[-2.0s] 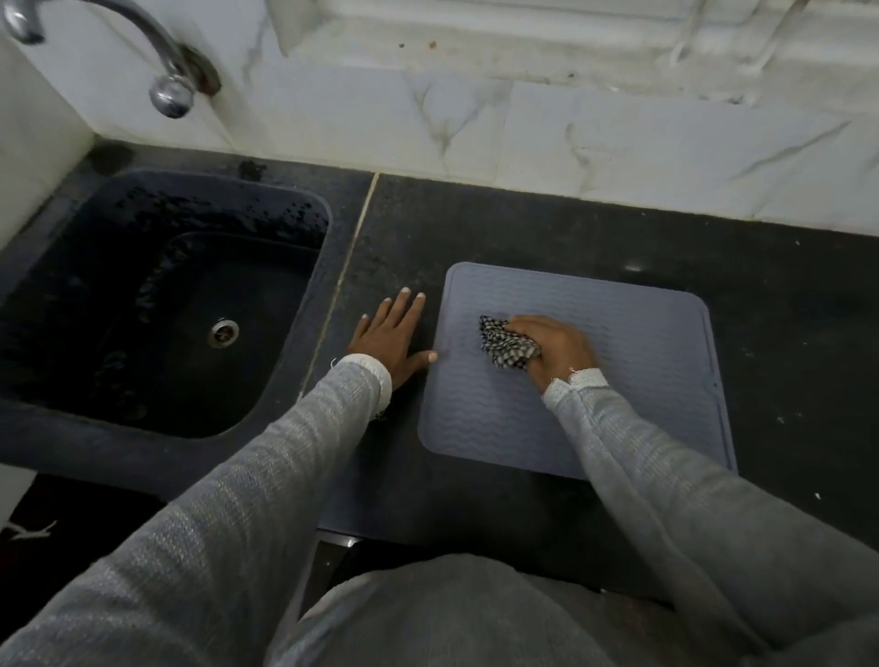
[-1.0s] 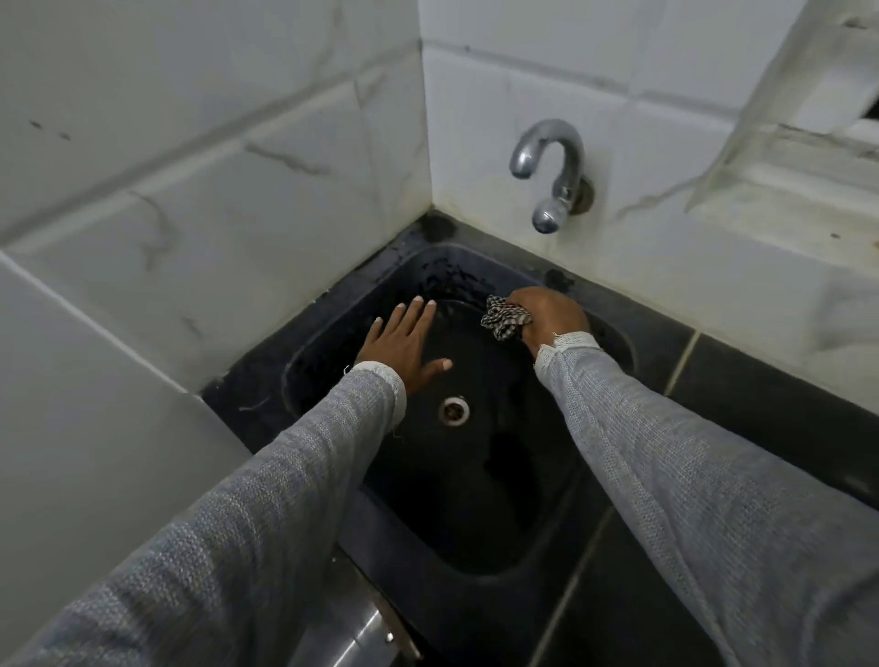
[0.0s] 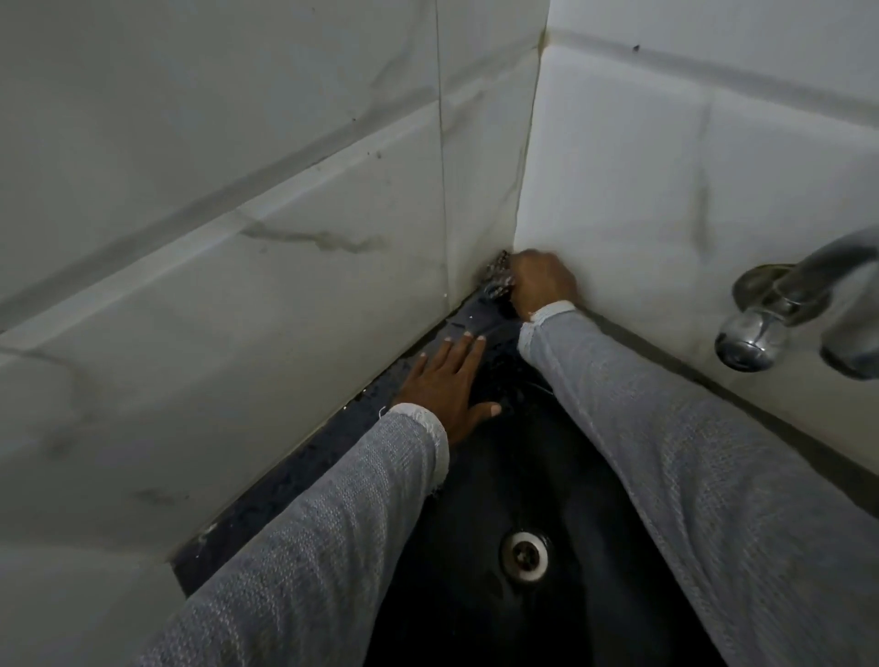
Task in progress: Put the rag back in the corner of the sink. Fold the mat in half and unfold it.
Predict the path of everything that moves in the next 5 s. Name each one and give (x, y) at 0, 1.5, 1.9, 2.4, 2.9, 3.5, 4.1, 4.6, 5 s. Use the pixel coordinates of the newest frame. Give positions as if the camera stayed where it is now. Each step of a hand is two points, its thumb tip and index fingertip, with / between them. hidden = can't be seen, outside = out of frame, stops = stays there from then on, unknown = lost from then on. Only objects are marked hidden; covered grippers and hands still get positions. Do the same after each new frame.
left hand: (497, 399)/(480, 332) outside/(804, 628) outside outside outside outside outside unknown
right hand: (525, 285)/(521, 279) outside outside unknown

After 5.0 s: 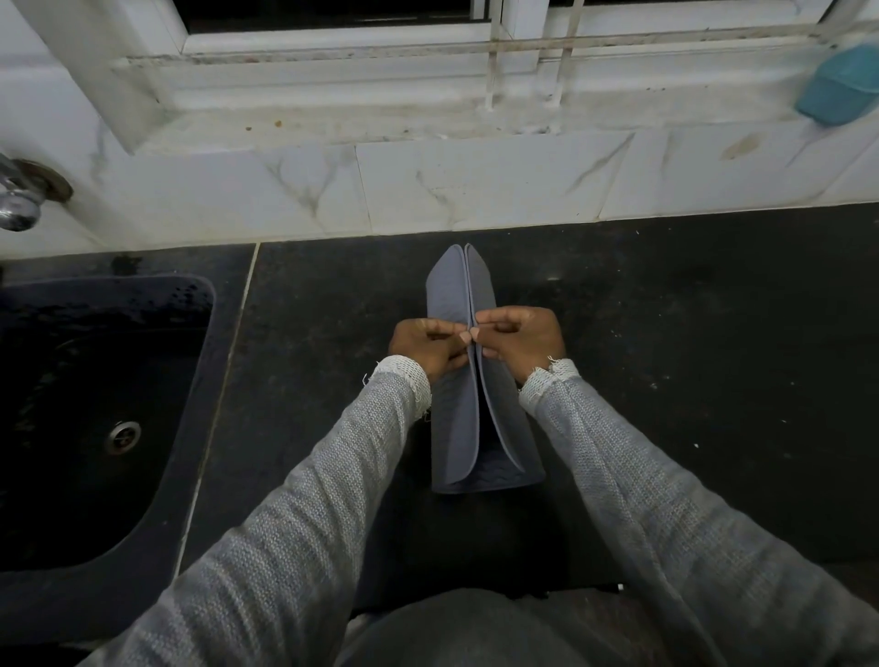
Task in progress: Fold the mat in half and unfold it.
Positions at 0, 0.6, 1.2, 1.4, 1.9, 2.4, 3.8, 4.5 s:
grey ribbed silicone mat: (478, 382) (476, 385) (392, 351) (314, 343) (257, 346) (259, 363) (317, 393) (323, 388)
left hand: (470, 337)/(470, 336) (462, 350)/(471, 348) (305, 281)/(320, 247) (238, 286)/(253, 273) (193, 316)/(203, 315) (204, 325)/(225, 321) (294, 484)/(288, 403) (300, 477)/(296, 399)
right hand: (469, 333)/(476, 319) (477, 344)/(484, 320) (378, 302)/(372, 274) (310, 283)/(294, 260) (255, 303)/(234, 286) (263, 314)/(251, 315) (346, 452)/(355, 398) (355, 444)/(364, 392)

